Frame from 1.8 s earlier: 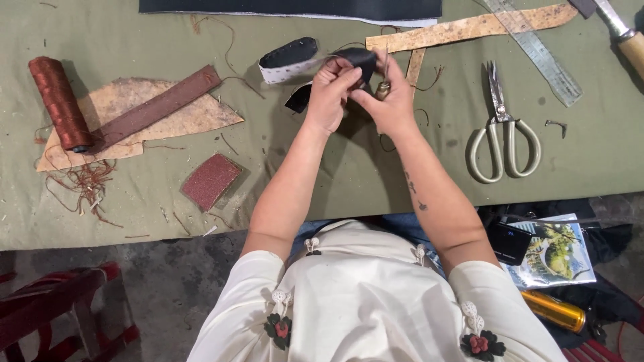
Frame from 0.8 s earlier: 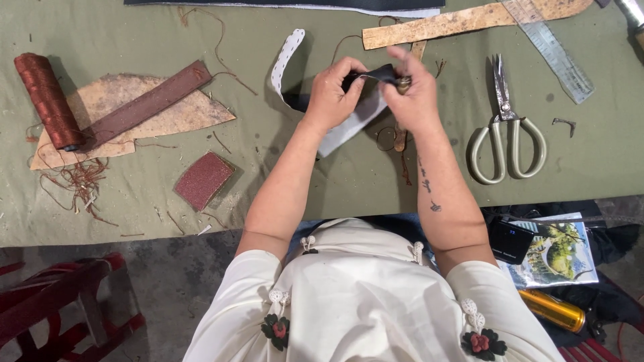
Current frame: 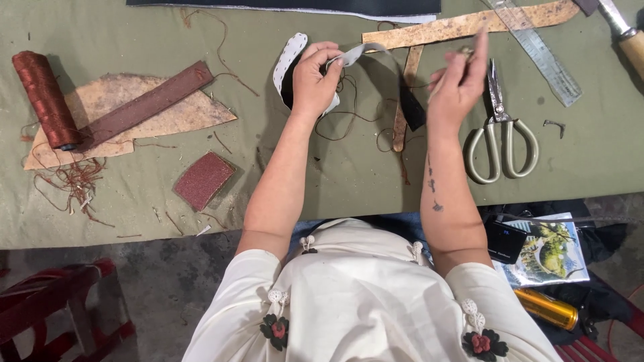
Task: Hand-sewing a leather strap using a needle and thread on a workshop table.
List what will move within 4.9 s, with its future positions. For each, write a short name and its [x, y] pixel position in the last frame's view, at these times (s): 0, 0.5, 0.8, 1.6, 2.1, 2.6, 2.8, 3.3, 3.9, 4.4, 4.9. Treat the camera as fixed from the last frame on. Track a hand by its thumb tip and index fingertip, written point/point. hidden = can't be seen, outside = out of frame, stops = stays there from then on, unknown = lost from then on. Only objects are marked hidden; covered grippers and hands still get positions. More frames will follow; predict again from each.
wooden-handled stitching awl: [463, 56] [363, 98] [361, 99] [360, 99] [359, 99] [357, 102] [357, 102] [355, 101] [355, 100] [355, 97] [352, 96]
left hand: [339, 62]/[345, 57] [337, 61]/[343, 55] [336, 62]/[343, 55] [334, 62]/[343, 55] [334, 64]/[342, 58] [339, 60]/[335, 68] stops
right hand: [459, 56]/[486, 30] [361, 104]/[359, 76] [358, 107]/[355, 79] [357, 107]/[354, 80] [357, 106]/[354, 79] [355, 109]/[352, 83] [355, 108]/[351, 83] [354, 106]/[350, 80] [354, 106]/[348, 79] stops

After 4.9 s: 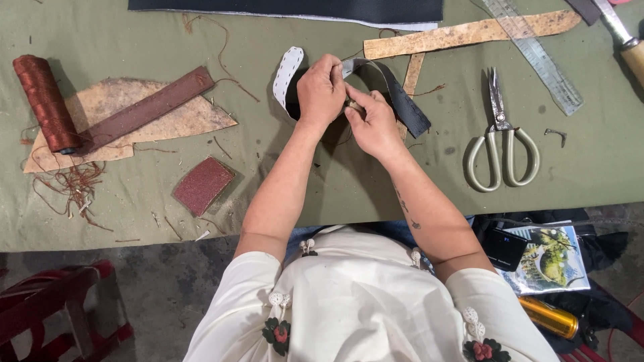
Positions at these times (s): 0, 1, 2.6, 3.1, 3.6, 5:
black leather strap with pale backing: [344, 70] [349, 72] [329, 95] [335, 92] [339, 88] [337, 83]
wooden-handled stitching awl: [352, 104] [356, 101] [360, 99] [361, 98] [369, 90] [362, 100]
right hand: [350, 111]/[346, 82] [353, 105]/[347, 76] [357, 99]/[352, 82] [359, 99]/[354, 82] [366, 94]/[359, 77] [357, 103]/[353, 82]

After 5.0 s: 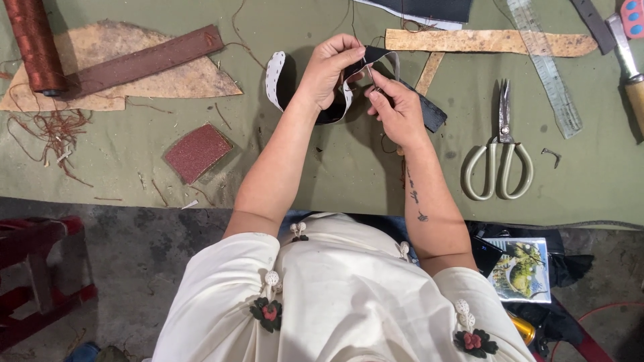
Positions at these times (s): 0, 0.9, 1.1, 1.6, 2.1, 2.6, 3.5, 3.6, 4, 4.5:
black leather strap with pale backing: [354, 68] [351, 69] [351, 67] [351, 68] [371, 52] [369, 52] [360, 59] [365, 58] [363, 57] [357, 61]
wooden-handled stitching awl: [376, 90] [373, 92] [374, 90] [374, 93] [383, 91] [378, 90] [382, 103] [385, 104] [383, 106] [380, 106]
left hand: [366, 50]/[359, 54] [361, 49]/[355, 53] [358, 45]/[351, 49] [353, 40]/[354, 40] [376, 65]/[363, 66] [362, 43]/[371, 45] [354, 40]/[360, 46] [359, 46]/[358, 36] [365, 67]/[374, 45] [369, 63]/[369, 47]
right hand: [371, 93]/[370, 71] [372, 95]/[369, 72] [372, 94]/[371, 70] [370, 96]/[367, 73] [379, 84]/[384, 59] [374, 87]/[373, 62] [377, 90]/[373, 70] [382, 85]/[378, 65] [380, 88]/[377, 66] [375, 92]/[373, 68]

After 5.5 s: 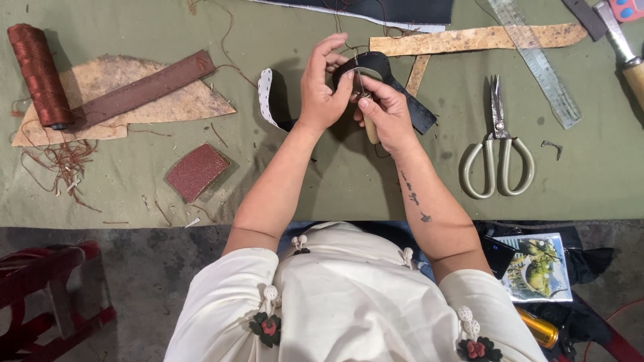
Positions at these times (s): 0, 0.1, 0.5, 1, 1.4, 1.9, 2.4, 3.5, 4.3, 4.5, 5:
left hand: [347, 72]/[344, 43] [343, 74]/[346, 38] [343, 72]/[347, 38] [351, 71]/[362, 63] [353, 67]/[360, 73] [352, 68]/[347, 63] [353, 67]/[353, 66] [346, 66]/[347, 69] [339, 59]/[339, 65] stops

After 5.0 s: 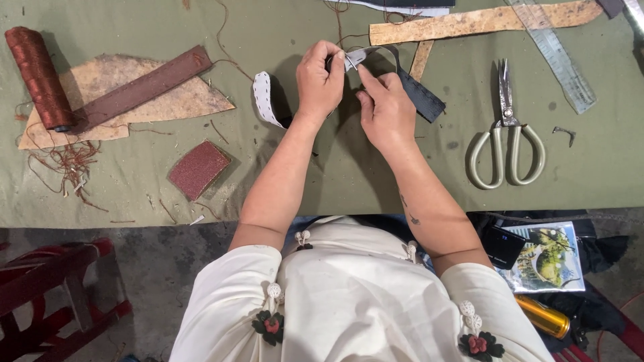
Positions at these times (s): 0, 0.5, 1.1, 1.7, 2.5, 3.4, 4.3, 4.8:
black leather strap with pale backing: [347, 61] [342, 60] [341, 57] [340, 57] [346, 63] [346, 63] [345, 63] [319, 62]
wooden-handled stitching awl: [368, 93] [364, 108] [361, 94] [360, 93] [367, 85] [383, 80] [520, 75] hidden
length of brown sewing thread: [340, 26] [339, 25] [337, 21] [336, 24] [334, 24] [369, 56] [453, 46] [473, 60]
left hand: [338, 53]/[338, 60] [338, 48]/[337, 57] [336, 47]/[336, 58] [332, 47]/[334, 58] [346, 50]/[350, 53] [355, 62]/[357, 60] [349, 56]/[352, 53] [317, 50]/[322, 48]
right hand: [366, 94]/[361, 68] [357, 93]/[351, 74] [352, 94]/[351, 71] [349, 95]/[351, 67] [358, 88]/[361, 62] [375, 79]/[381, 50] [530, 39]/[558, 12] unknown

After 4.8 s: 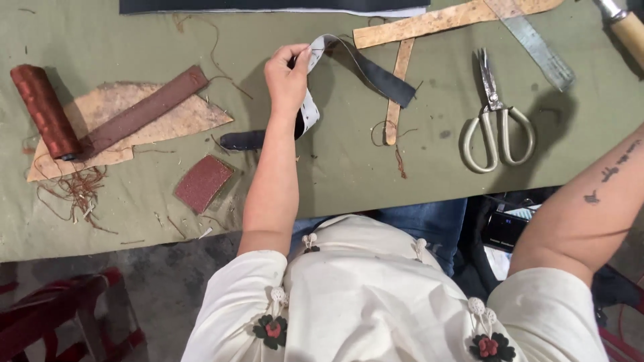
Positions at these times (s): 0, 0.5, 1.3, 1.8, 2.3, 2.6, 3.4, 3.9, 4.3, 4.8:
black leather strap with pale backing: [310, 62] [309, 61] [330, 65] [347, 98] [342, 84] [365, 83] [363, 58] [359, 59] stops
wooden-handled stitching awl: hidden hidden [417, 75] [378, 91] [402, 84] [414, 78] [419, 65] stops
length of brown sewing thread: [456, 47] [470, 56] [382, 126] [443, 78] [454, 76] [458, 80] [288, 171] [251, 141] stops
left hand: [307, 52]/[311, 50] [303, 54]/[314, 49] [333, 63]/[343, 57] [358, 97]/[359, 97] [341, 77]/[341, 77] [345, 82]/[347, 88] [272, 76]/[270, 68] [505, 325]/[490, 319] [488, 318]/[474, 318] [500, 298]/[483, 302]

